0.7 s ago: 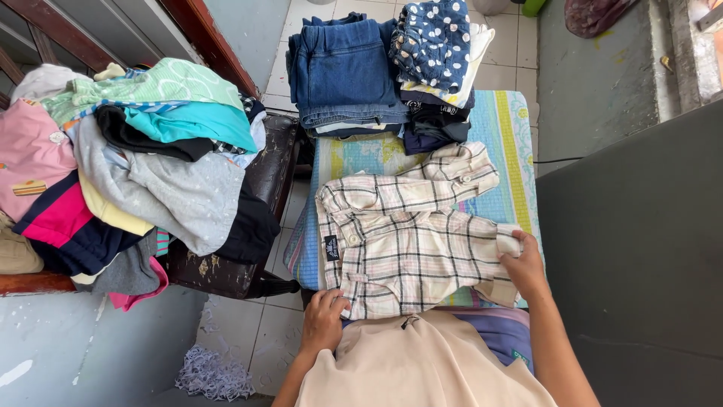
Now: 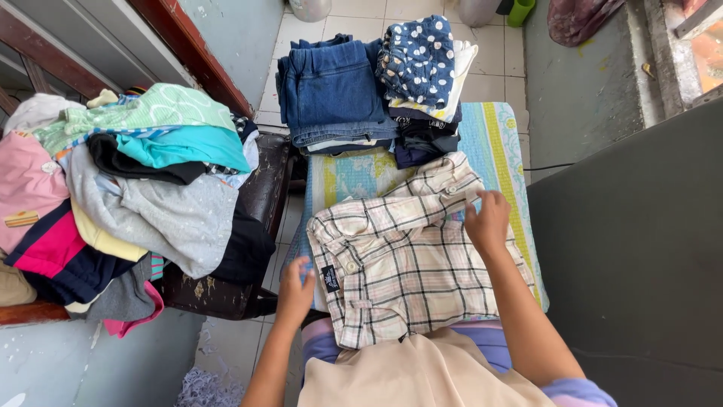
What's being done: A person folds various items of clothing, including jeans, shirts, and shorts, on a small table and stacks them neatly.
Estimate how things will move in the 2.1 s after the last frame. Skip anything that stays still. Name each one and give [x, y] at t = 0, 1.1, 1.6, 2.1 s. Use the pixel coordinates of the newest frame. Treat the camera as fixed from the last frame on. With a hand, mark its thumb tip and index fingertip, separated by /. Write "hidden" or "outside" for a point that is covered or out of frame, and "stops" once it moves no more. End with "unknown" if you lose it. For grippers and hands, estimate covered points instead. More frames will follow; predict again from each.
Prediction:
left hand: [311, 275]/[309, 262] [341, 246]/[328, 225] [356, 276]/[344, 248] [355, 276]/[345, 247]
right hand: [472, 206]/[480, 194] [453, 210]/[468, 191] [457, 232]/[479, 211] [442, 261]/[459, 231]

